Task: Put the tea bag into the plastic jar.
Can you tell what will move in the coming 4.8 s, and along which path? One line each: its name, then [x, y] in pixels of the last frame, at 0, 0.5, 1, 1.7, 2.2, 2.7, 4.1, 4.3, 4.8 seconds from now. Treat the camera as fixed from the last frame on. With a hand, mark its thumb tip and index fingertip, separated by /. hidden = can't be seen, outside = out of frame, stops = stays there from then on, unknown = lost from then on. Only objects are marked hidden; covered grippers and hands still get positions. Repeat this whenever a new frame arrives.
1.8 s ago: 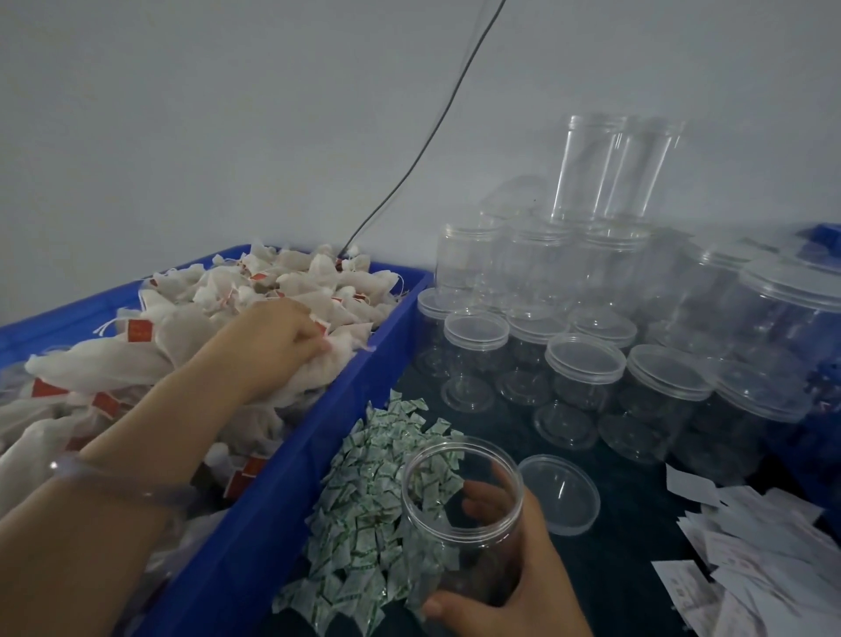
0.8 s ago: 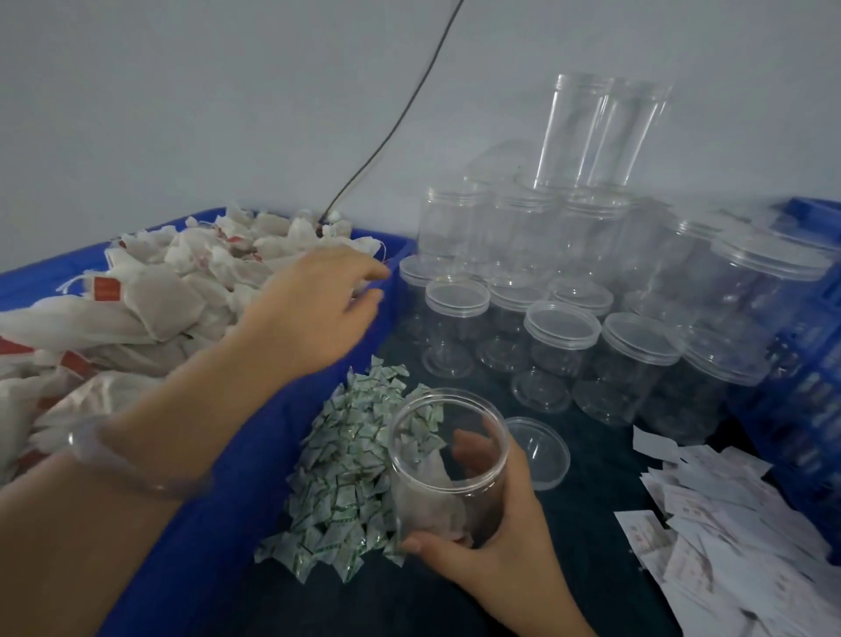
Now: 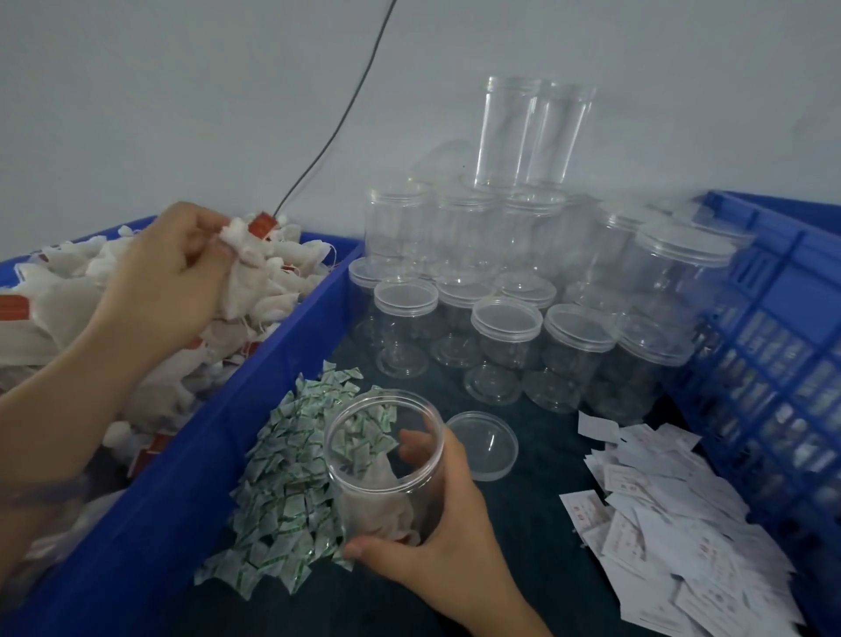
clear plastic jar: [385, 478] [391, 477] [382, 480] [378, 482] [376, 481] [354, 461] [366, 475] [359, 477] [359, 479]
white tea bag with red tag: [242, 272] [391, 442] [384, 496] [383, 499] [377, 500] hidden hidden hidden hidden
white tea bag with red tag: hidden hidden [229, 308] [354, 341] [353, 368] [352, 464] [360, 495] stops
white tea bag with red tag: hidden hidden hidden hidden hidden [196, 326] [351, 425] [349, 446] [350, 449]
left hand: [222, 233]/[236, 230] [400, 427]/[409, 409] [222, 313]/[227, 280] [337, 299]/[355, 294] [353, 319]/[373, 320] [375, 349]/[404, 338] [373, 423]/[375, 403] [366, 395]/[381, 396] [242, 342]/[232, 324]
right hand: [338, 552]/[408, 403] [347, 535]/[407, 401] [334, 556]/[406, 403] [333, 557]/[400, 408] [328, 555]/[395, 407] [306, 542]/[375, 394] [315, 551]/[384, 403] [310, 563]/[378, 406] [308, 565]/[380, 410]

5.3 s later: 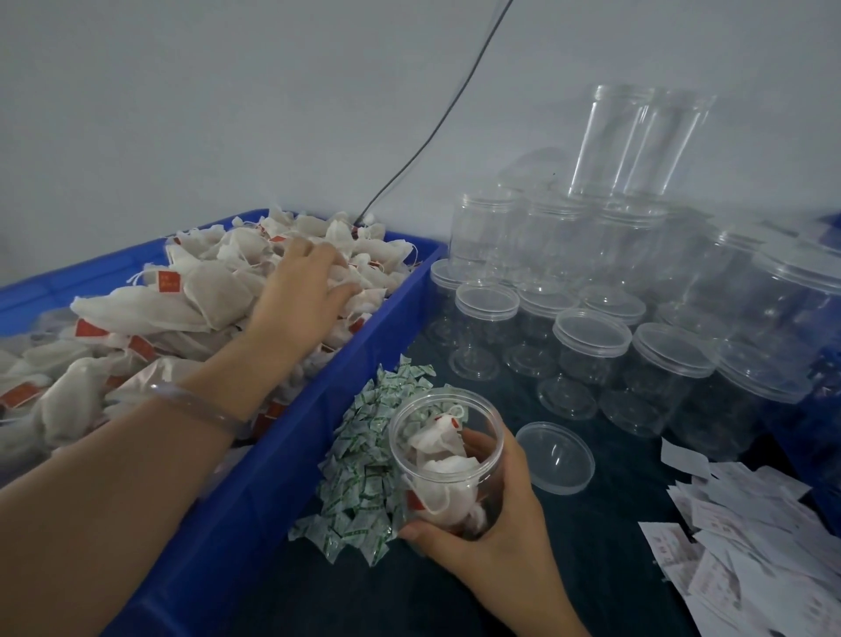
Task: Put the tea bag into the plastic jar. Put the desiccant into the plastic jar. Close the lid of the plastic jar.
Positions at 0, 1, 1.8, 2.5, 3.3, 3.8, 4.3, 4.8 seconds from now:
clear plastic jar: [447, 468] [489, 459] [568, 517] [568, 513] [579, 515] [561, 502] [568, 487] [558, 480]
clear round jar lid: [555, 457] [555, 457] hidden hidden hidden hidden [596, 421] [572, 440]
white tea bag with red tag: [447, 485] [478, 482] [575, 549] [577, 550] [590, 558] [573, 527] hidden hidden
white tea bag with red tag: [339, 278] [480, 437] [552, 487] [553, 487] [562, 486] [542, 473] [551, 459] hidden
left hand: [358, 277]/[343, 255] [493, 397]/[526, 411] [455, 472]/[448, 471] [420, 468]/[440, 468] [615, 543]/[566, 401] [599, 533]/[552, 417] [603, 513]/[557, 404] [594, 487]/[555, 403]
right hand: [398, 545]/[471, 409] [426, 511]/[517, 394] [523, 568]/[585, 470] [520, 570]/[587, 467] [521, 563]/[582, 466] [579, 476]/[584, 452] [619, 433]/[627, 413] [524, 458]/[575, 447]

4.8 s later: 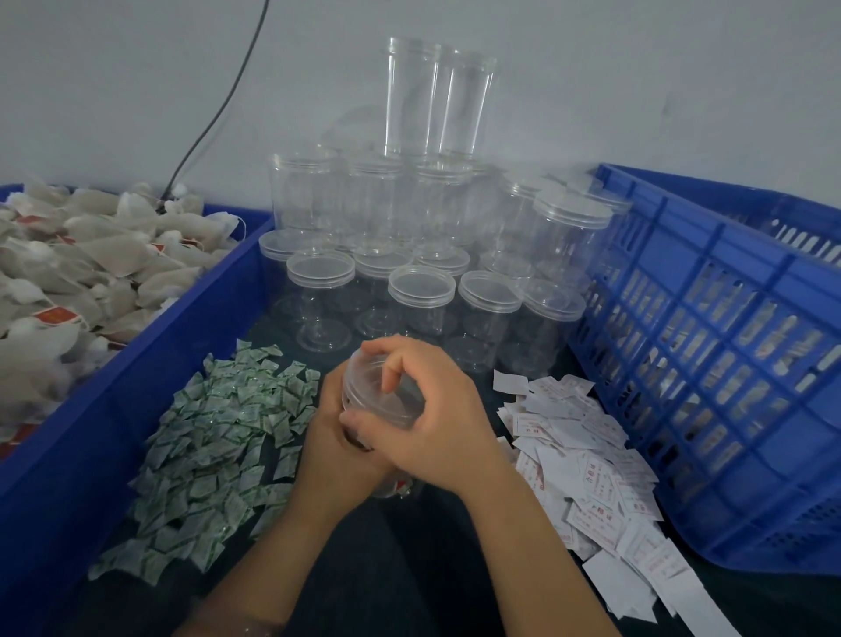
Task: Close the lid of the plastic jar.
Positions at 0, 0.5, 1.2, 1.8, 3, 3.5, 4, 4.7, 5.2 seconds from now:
left hand: [416, 425]/[382, 357] [417, 429]/[394, 372] [421, 432]/[399, 373] [424, 432]/[400, 370] [428, 440]/[399, 364] [434, 448]/[393, 363] [413, 425]/[399, 383] [427, 440]/[400, 364] [428, 438]/[390, 369]
right hand: [344, 415]/[389, 393] [345, 422]/[337, 365] [345, 421]/[344, 365] [345, 418]/[334, 362] [348, 415]/[336, 376] [329, 428]/[324, 382] [340, 391]/[342, 367] [331, 382]/[372, 345] [339, 420]/[344, 348]

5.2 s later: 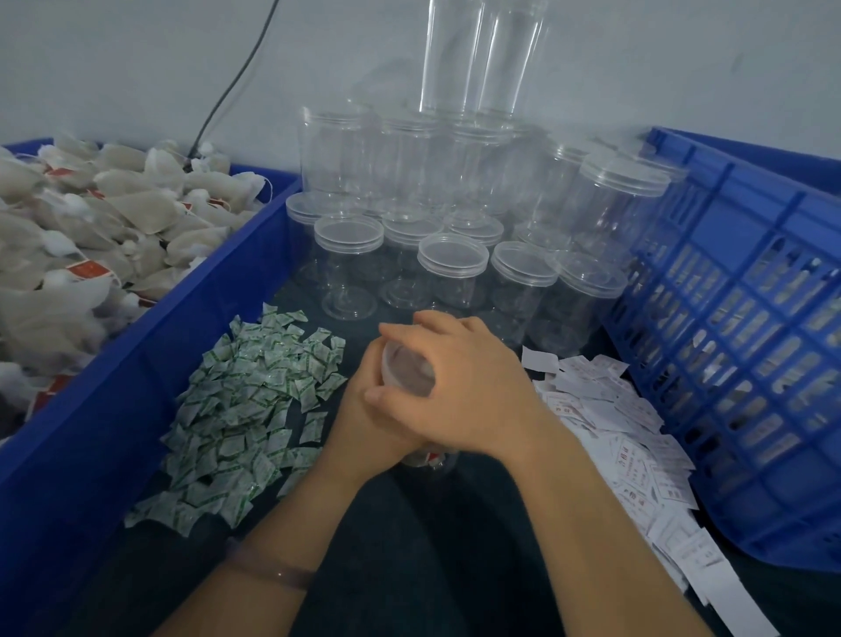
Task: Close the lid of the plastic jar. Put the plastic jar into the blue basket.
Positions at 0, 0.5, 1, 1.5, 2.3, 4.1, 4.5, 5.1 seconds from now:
clear plastic jar: [423, 403] [422, 400] [424, 408] [423, 409] [425, 404] [580, 407] outside outside
clear round jar lid: [420, 364] [419, 358] [422, 369] [421, 369] [423, 364] [581, 382] hidden outside
left hand: [458, 410]/[419, 338] [464, 420]/[425, 336] [456, 428]/[435, 362] [464, 417]/[425, 341] [465, 424]/[428, 344] unknown
right hand: [368, 387]/[373, 314] [372, 374]/[378, 320] [389, 407]/[367, 367] [363, 397]/[385, 328] [371, 382]/[390, 324] [488, 452]/[553, 327] outside outside

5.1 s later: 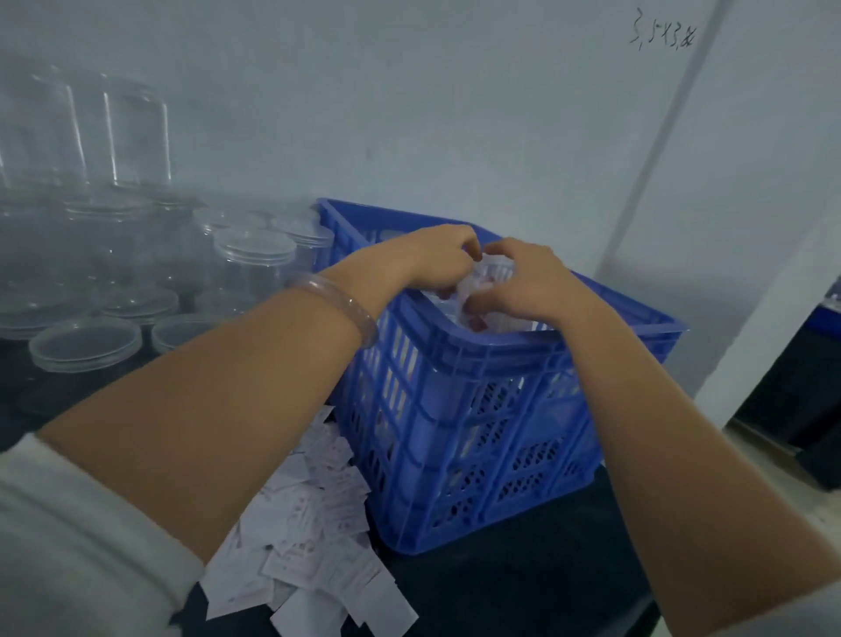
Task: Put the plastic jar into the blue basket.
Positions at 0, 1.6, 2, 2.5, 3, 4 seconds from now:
left hand: [458, 268]/[482, 260] [446, 319]/[449, 323] [443, 310]/[450, 318] [445, 306]/[451, 317] [439, 309]/[452, 303] [436, 237]/[458, 230]
right hand: [461, 310]/[478, 250] [459, 378]/[459, 375] [497, 375]/[493, 379] [491, 379]/[492, 387] [462, 374]/[442, 348] [486, 371]/[480, 367]

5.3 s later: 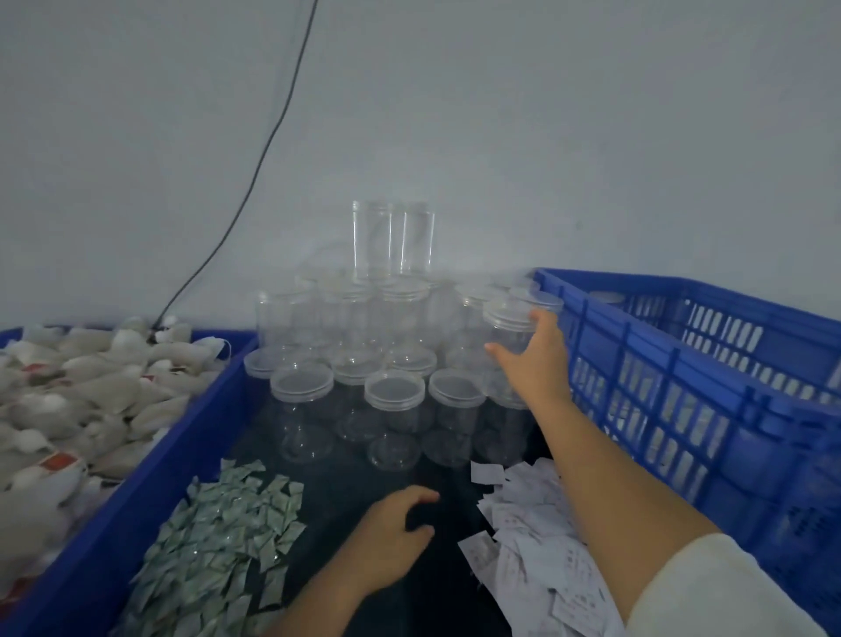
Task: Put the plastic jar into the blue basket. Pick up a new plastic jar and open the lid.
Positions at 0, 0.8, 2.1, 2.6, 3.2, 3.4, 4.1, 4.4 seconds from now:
clear plastic jar: [513, 347] [391, 540] [404, 538] [412, 534] [404, 541] [405, 540] [411, 534] [403, 532]
clear round jar lid: [516, 313] [390, 486] [429, 495] [442, 491] [417, 483] [420, 484] [428, 477] [474, 465]
left hand: [431, 522]/[443, 487] [389, 534]/[372, 480] [420, 591]/[407, 478] [440, 590]/[406, 464] [422, 597]/[396, 480] [426, 596]/[398, 477] [432, 599]/[399, 476] [423, 586]/[388, 475]
right hand: [485, 341]/[529, 310] [372, 529]/[401, 479] [421, 518]/[429, 467] [420, 502]/[446, 493] [430, 504]/[444, 458] [422, 514]/[442, 458] [434, 509]/[453, 451] [476, 477]/[483, 449]

